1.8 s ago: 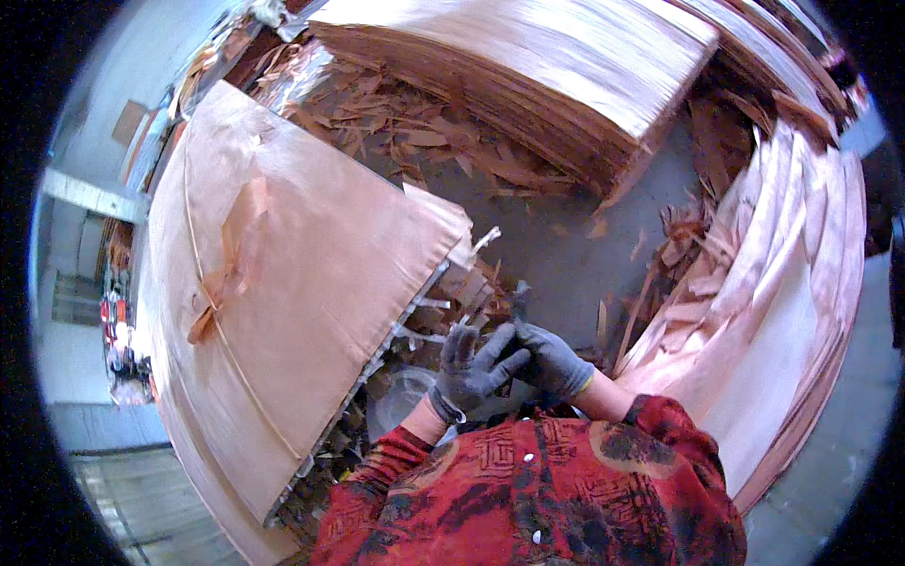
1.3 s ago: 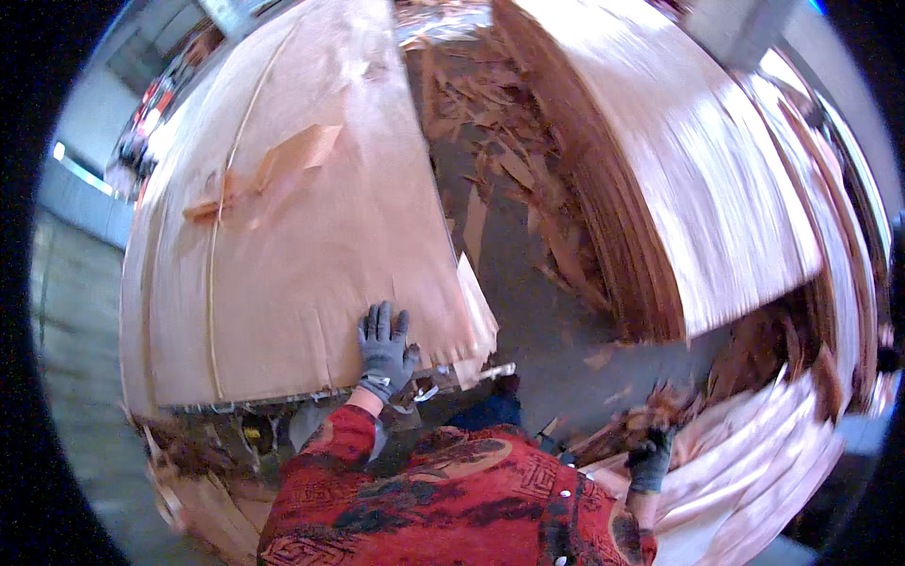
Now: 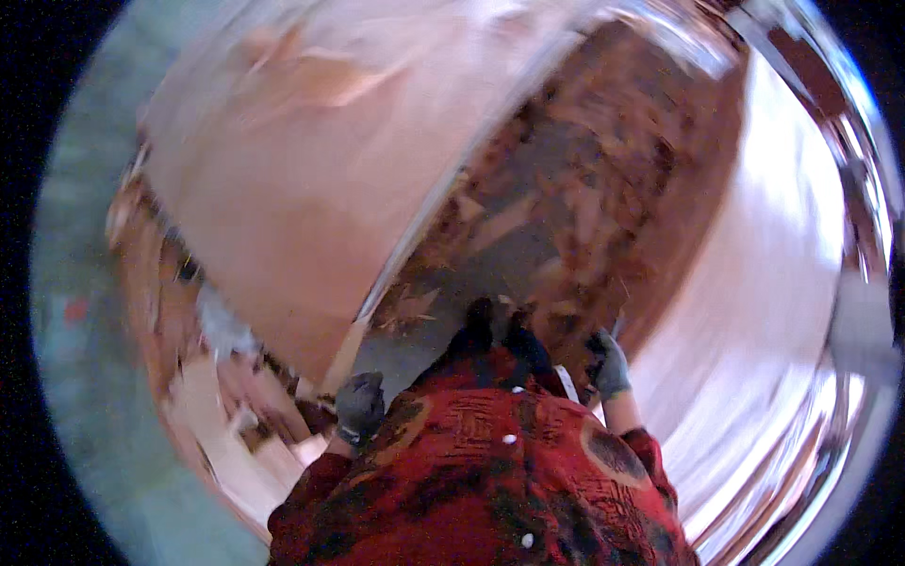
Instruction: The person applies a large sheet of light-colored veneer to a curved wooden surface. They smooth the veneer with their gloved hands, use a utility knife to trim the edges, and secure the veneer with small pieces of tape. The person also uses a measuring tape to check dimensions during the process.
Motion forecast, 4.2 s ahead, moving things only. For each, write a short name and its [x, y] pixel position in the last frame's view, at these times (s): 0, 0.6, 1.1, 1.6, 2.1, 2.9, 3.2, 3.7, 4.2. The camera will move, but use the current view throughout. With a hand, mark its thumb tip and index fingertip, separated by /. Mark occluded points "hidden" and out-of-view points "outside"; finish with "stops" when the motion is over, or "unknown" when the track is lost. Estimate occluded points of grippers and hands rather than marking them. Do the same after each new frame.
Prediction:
black utility knife: [615, 331] hidden hidden hidden hidden hidden hidden hidden [265, 443]
rectangular peach veneer sheet: hidden [322, 487] [322, 487] [322, 487] [322, 487] [322, 487] [322, 487] [314, 491] [284, 522]
pale veneer sheet with notched end: hidden [280, 490] [280, 490] [280, 490] [280, 490] [280, 490] [280, 490] [311, 503] [264, 516]
left hand: [381, 389]/[383, 371] [509, 485]/[509, 487] [475, 491]/[477, 488] [449, 489]/[451, 486] [387, 485]/[392, 482] [355, 487]/[364, 486] [351, 505]/[353, 499] [346, 530]/[348, 527] outside
right hand: [606, 328]/[598, 334] [490, 244]/[485, 254] [368, 350]/[376, 355] [313, 396]/[317, 394] [295, 382]/[289, 375] [234, 390]/[240, 386] [239, 419]/[244, 414] [246, 443]/[251, 439] [269, 448]/[271, 441]

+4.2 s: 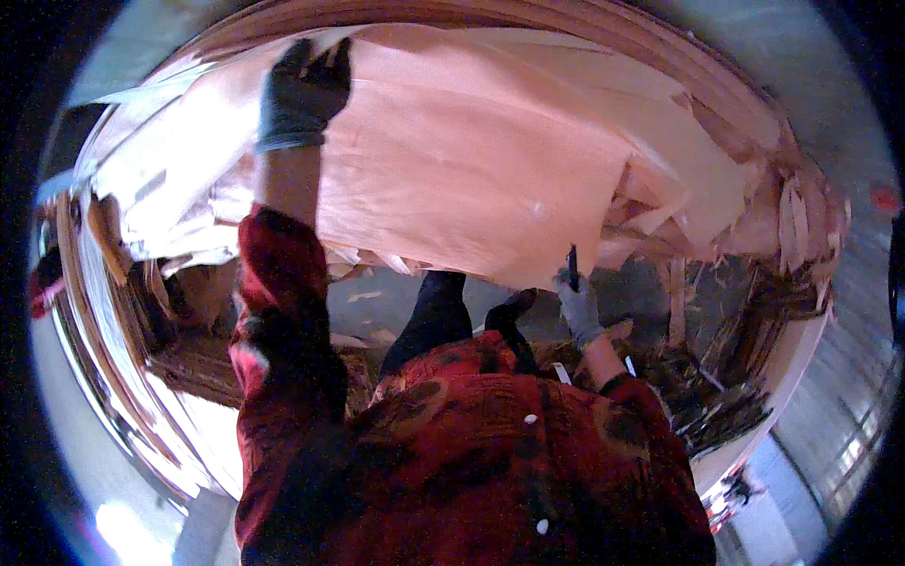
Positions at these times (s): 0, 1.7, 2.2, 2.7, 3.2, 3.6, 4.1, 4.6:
black utility knife: [573, 267] [619, 190] [712, 391] [617, 563] outside outside outside outside
rectangular peach veneer sheet: [460, 191] [437, 159] [555, 221] [672, 489] outside outside outside outside
pale veneer sheet with notched end: [509, 64] [476, 24] [546, 98] stops
left hand: [306, 51]/[317, 33] [290, 9]/outside [467, 203]/[471, 93] [620, 288]/[644, 266] [645, 534]/[677, 517] outside outside outside
right hand: [561, 277]/[562, 277] [628, 203]/[631, 181] [721, 375]/[747, 361] [632, 560]/outside outside outside outside outside

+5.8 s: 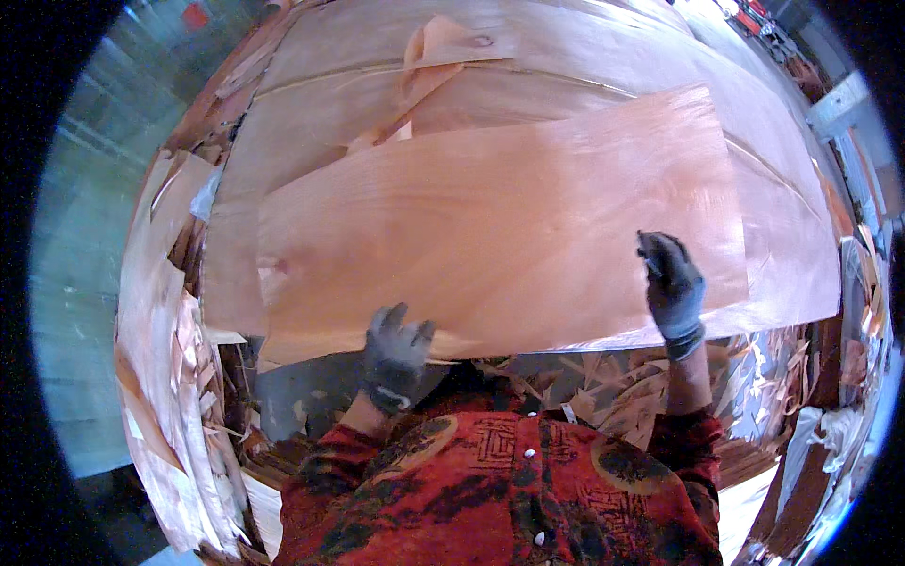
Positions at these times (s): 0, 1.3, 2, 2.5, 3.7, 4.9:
black utility knife: [648, 255] outside [705, 354] [694, 278] [676, 271] [675, 324]
rectangular peach veneer sheet: [502, 233] [427, 288] [533, 277] [563, 244] [608, 237] [564, 268]
curled orange veneer scraps: [428, 74] [402, 66] [377, 118] stops
left hand: [423, 341]/[428, 325] [460, 384]/[456, 378] [426, 356]/[429, 342] [403, 245]/[417, 233] [413, 157]/[451, 128] [408, 319]/[412, 302]
right hand: [656, 259]/[647, 241] outside [702, 341]/[697, 350] [705, 268]/[685, 269] [664, 286]/[677, 265] [669, 335]/[679, 315]

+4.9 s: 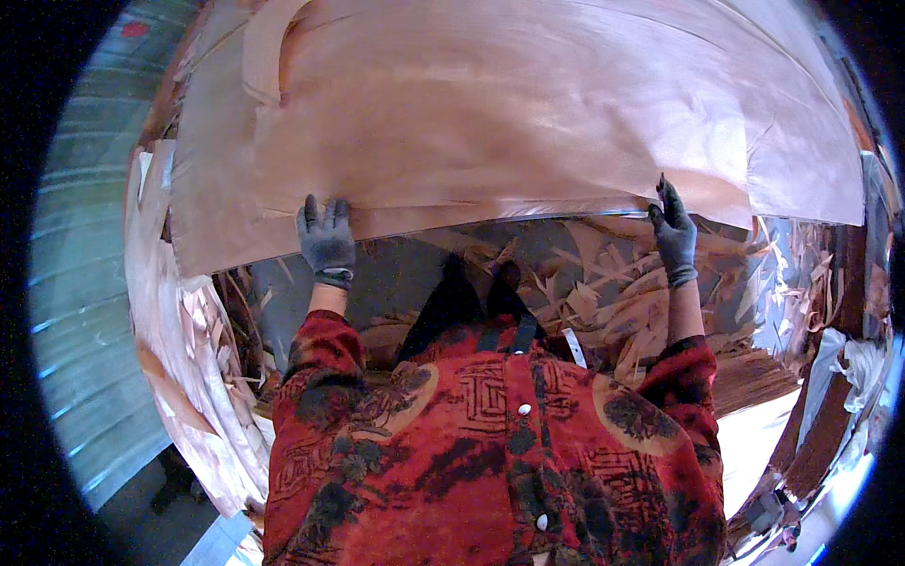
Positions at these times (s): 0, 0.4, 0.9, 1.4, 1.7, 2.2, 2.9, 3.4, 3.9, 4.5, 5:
black utility knife: [662, 194] [725, 173] [713, 189] [703, 193] [707, 190] [727, 197] [535, 133] [386, 180] [359, 207] [358, 201] [419, 158]
rectangular peach veneer sheet: [488, 127] [453, 128] [505, 114] [505, 122] [493, 125] [435, 144] [391, 149] [364, 146] [364, 137] [361, 132] [369, 135]
left hand: [340, 219]/[342, 202] [378, 208]/[379, 205] [352, 191]/[356, 196] [327, 218]/[331, 228] [336, 214]/[338, 215] [342, 213]/[351, 219] [357, 222]/[366, 225] [344, 241]/[289, 255] [363, 229]/[303, 224] [361, 229]/[302, 222] [360, 236]/[301, 227]
right hand: [655, 207]/[665, 182] [700, 183]/[703, 167] [697, 196]/[691, 185] [688, 199]/[680, 189] [691, 192]/[686, 184] [710, 192]/[712, 183] [530, 150]/[522, 147] [396, 190]/[392, 185] [357, 215]/[351, 209] [352, 213]/[350, 213] [411, 171]/[408, 168]

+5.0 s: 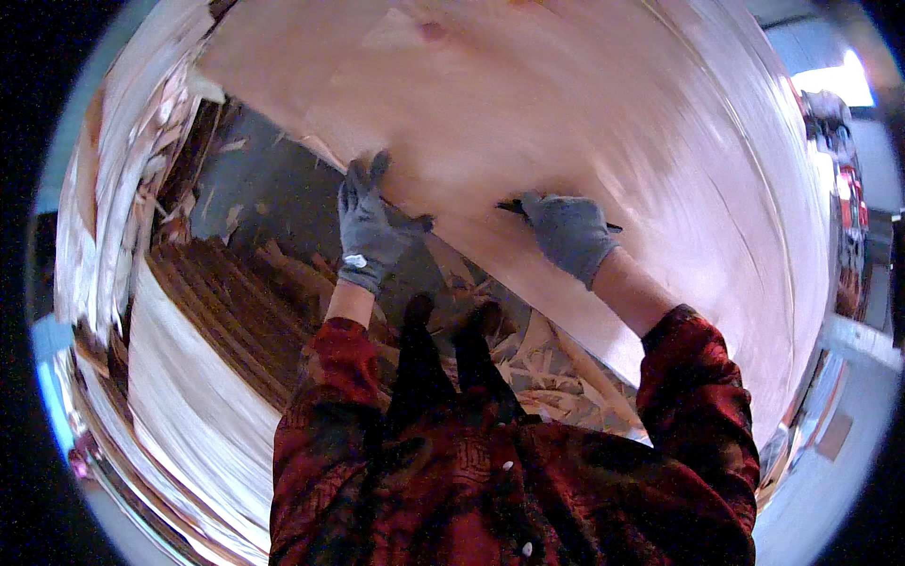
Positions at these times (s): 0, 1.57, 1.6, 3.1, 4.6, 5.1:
black utility knife: [554, 216] [653, 314] [648, 310] [661, 429] [650, 331] [651, 333]
rectangular peach veneer sheet: [544, 156] [658, 259] [660, 253] [650, 252] [584, 179] [605, 80]
left hand: [430, 217]/[386, 154] [580, 275]/[604, 233] [585, 282]/[612, 245] [588, 296]/[611, 256] [574, 46]/[571, 40] outside
right hand: [538, 218]/[534, 210] [646, 304]/[642, 305] [643, 302]/[639, 302] [660, 432]/[662, 430] [647, 331]/[643, 338] [649, 331]/[642, 341]

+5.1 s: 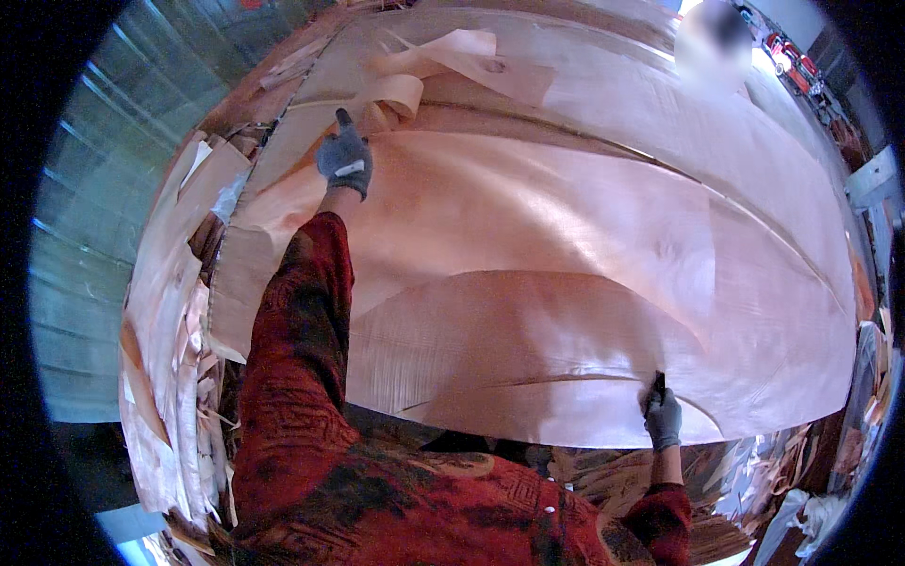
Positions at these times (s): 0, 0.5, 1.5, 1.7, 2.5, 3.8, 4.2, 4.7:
black utility knife: [659, 386] [657, 387] [664, 394] [664, 394] [662, 387] [661, 364] [701, 367] [473, 249]
rectangular peach veneer sheet: [502, 212] [505, 237] [503, 242] [503, 238] [514, 259] [211, 503] [228, 452] [181, 393]
curled orange veneer scraps: [389, 88] [384, 87] [387, 99] [389, 100] [565, 218] [92, 396] [140, 477] [133, 449]
left hand: [360, 137]/[341, 112] [363, 107]/[356, 64] [364, 154]/[347, 142] [356, 152]/[354, 144] [460, 305]/[448, 248] [153, 513]/[145, 509] [186, 499]/[184, 499] [165, 471]/[166, 471]
right hand: [654, 388]/[655, 396] [655, 390]/[657, 400] [659, 396]/[659, 402] [659, 397]/[658, 402] [660, 391]/[660, 397] [651, 372]/[660, 352] [693, 370]/[710, 353] [463, 273]/[470, 237]

